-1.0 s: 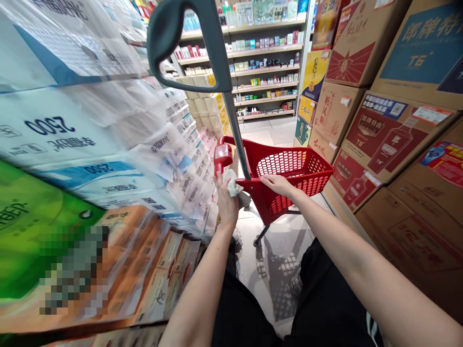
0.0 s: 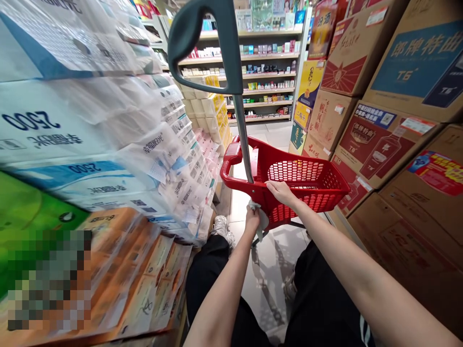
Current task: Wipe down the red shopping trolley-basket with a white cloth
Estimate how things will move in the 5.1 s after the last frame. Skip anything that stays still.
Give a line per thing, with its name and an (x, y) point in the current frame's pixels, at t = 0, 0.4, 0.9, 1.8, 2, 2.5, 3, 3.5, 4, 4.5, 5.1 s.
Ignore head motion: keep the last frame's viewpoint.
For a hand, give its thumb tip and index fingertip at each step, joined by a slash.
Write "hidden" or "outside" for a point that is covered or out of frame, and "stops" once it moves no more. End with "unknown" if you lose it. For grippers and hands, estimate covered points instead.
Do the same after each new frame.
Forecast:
red shopping trolley-basket: (286, 179) (286, 178) (285, 179) (283, 175) (279, 174) (271, 173) stops
white cloth: (258, 216) (259, 217) (232, 181) (247, 198) (246, 204) (263, 201) (238, 187) (260, 189) (250, 167) (247, 177) (255, 175)
left hand: (257, 206)/(257, 200) (259, 209)/(258, 202) (232, 185)/(230, 173) (250, 190)/(255, 185) (259, 181)/(253, 188) (261, 197)/(264, 192) (238, 177)/(242, 169) (266, 183)/(264, 186) (254, 161)/(249, 168) (247, 188)/(247, 172) (249, 179)/(254, 166)
right hand: (268, 183)/(263, 185) (270, 182)/(265, 185) (272, 182)/(267, 185) (285, 180)/(290, 189) (284, 179)/(288, 188) (277, 172)/(278, 184) (281, 172)/(283, 184) (287, 171)/(288, 184) (283, 171)/(285, 184) (292, 167)/(294, 180) (293, 167)/(295, 181)

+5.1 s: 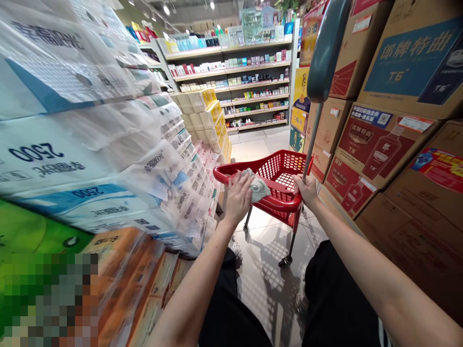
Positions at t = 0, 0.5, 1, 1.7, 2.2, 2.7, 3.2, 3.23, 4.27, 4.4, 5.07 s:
white cloth: (256, 186) (246, 189) (263, 192) (267, 184) (255, 197) (251, 192) (261, 199) (260, 200) (294, 191) (290, 187) (289, 195)
left hand: (251, 190)/(255, 177) (257, 170)/(253, 178) (271, 178)/(270, 181) (269, 177)/(269, 178) (252, 178)/(248, 187) (249, 193)/(248, 189) (266, 202)/(258, 179) (266, 203)/(258, 182) (294, 194)/(289, 171) (298, 199)/(297, 172) (301, 201)/(290, 179)
right hand: (295, 175)/(298, 189) (293, 176)/(297, 189) (306, 171)/(307, 184) (310, 175)/(324, 167) (308, 169)/(306, 166) (293, 174)/(300, 183) (297, 173)/(302, 183) (298, 173)/(302, 183) (303, 172)/(308, 183) (304, 172)/(309, 184) (308, 171)/(311, 182)

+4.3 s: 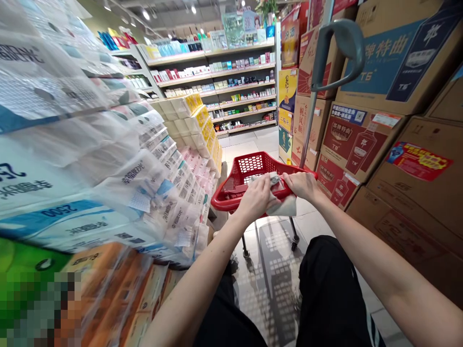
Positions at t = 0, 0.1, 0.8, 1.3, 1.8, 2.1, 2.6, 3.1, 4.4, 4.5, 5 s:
red shopping trolley-basket: (259, 182) (259, 182) (258, 184) (255, 190) (250, 189) (250, 186) (251, 184) (252, 183) (254, 188) stops
white cloth: (276, 194) (273, 190) (272, 197) (254, 224) (252, 216) (255, 208) (240, 209) (251, 205) (263, 209) (254, 210) (272, 211)
left hand: (276, 197)/(270, 175) (281, 201)/(278, 175) (283, 203)/(273, 182) (251, 217)/(250, 212) (260, 210)/(250, 208) (260, 202)/(253, 197) (236, 200)/(238, 197) (261, 209)/(258, 196) (260, 207)/(262, 195) (252, 204)/(254, 196) (269, 204)/(269, 193)
right hand: (285, 174)/(291, 184) (285, 175)/(292, 185) (289, 173)/(294, 183) (290, 173)/(295, 183) (270, 169)/(277, 176) (263, 169)/(272, 169) (266, 168)/(273, 169) (272, 165)/(278, 167) (286, 169)/(287, 165) (287, 169)/(288, 167) (290, 168)/(292, 165)

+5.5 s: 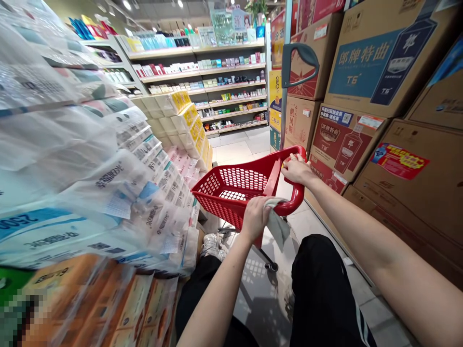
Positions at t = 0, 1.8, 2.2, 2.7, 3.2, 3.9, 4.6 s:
red shopping trolley-basket: (249, 191) (251, 180) (249, 185) (248, 188) (247, 183) (244, 181) (245, 187)
white cloth: (276, 218) (276, 155) (276, 173) (274, 184) (273, 168) (272, 161) (268, 188)
left hand: (271, 206)/(275, 199) (284, 164)/(284, 159) (277, 182)/(280, 176) (271, 193)/(277, 184) (276, 178)/(278, 168) (279, 170)/(279, 163) (258, 195)/(266, 198)
right hand: (283, 168)/(282, 169) (286, 159)/(289, 147) (284, 159)/(288, 151) (284, 162)/(288, 153) stops

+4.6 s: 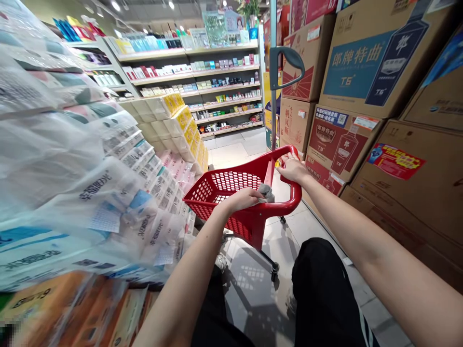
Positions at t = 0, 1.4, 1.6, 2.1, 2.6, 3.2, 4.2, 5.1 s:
white cloth: (266, 194) (253, 203) (255, 201) (251, 201) (261, 201) (247, 202) (234, 200) (223, 204)
left hand: (255, 202)/(265, 204) (251, 213)/(255, 198) (251, 212)/(258, 198) (247, 206)/(253, 199) (258, 204)/(261, 200) (246, 206)/(250, 201) (231, 203)/(233, 200) (228, 212)/(228, 206)
right hand: (278, 166)/(282, 156) (277, 163)/(281, 156) (276, 163)/(280, 156) (276, 163)/(281, 155) (281, 180)/(279, 172) (288, 173)/(284, 169) (284, 175)/(283, 172) (284, 173)/(291, 161)

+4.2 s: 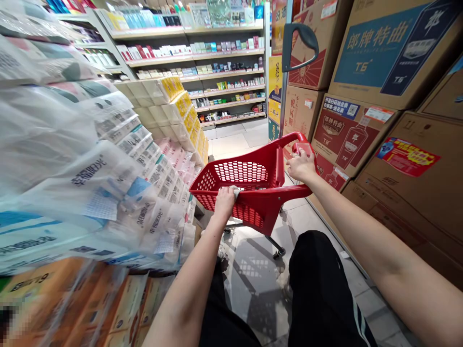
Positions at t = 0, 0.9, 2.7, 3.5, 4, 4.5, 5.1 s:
white cloth: (235, 192) (223, 195) (245, 200) (266, 220) (263, 197) (274, 185) (265, 192)
left hand: (231, 195)/(233, 192) (228, 204)/(228, 197) (245, 202)/(247, 204) (280, 219)/(273, 212) (271, 201)/(264, 194) (270, 196)/(273, 185) (261, 195)/(266, 193)
right hand: (288, 167)/(287, 165) (289, 165)/(296, 153) (287, 168)/(296, 161) (285, 170)/(294, 161) (286, 167)/(292, 160) (286, 168)/(292, 161) (296, 163)/(299, 158)

